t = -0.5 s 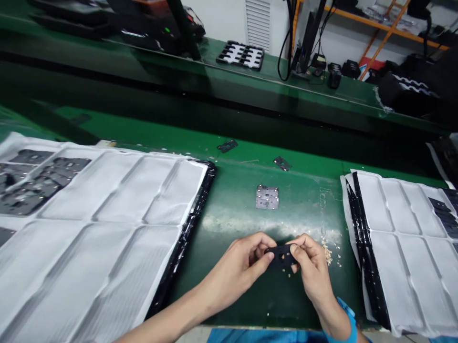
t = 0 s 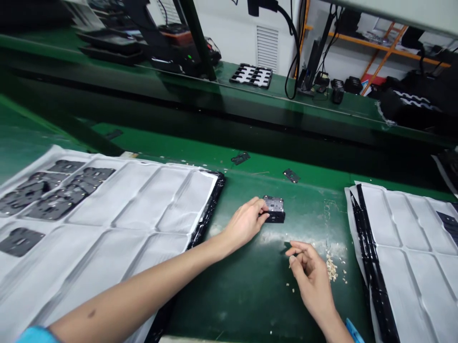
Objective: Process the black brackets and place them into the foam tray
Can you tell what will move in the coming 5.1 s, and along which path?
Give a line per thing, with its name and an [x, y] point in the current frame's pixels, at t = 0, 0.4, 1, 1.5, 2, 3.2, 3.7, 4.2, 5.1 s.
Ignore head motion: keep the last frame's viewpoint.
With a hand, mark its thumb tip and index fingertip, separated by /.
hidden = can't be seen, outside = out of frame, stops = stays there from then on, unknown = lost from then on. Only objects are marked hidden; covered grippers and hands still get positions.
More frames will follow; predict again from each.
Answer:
black bracket: [240, 157] [244, 157] [319, 235] [337, 267] [329, 267] [326, 260] [324, 267] [321, 268] [321, 263]
left hand: [265, 214]/[267, 214] [248, 165]/[245, 161] [294, 229]/[289, 242] [301, 261]/[292, 276] [300, 265]/[293, 280] [303, 262]/[298, 270] [295, 250]/[291, 273] [292, 247]/[287, 268] [299, 254]/[297, 269]
right hand: [290, 255]/[289, 245] [292, 259]/[288, 254] [314, 245]/[309, 227] [318, 253]/[303, 254] [316, 254]/[303, 259] [315, 264]/[309, 261] [316, 260]/[310, 285] [313, 263]/[302, 286] [317, 260]/[311, 249]

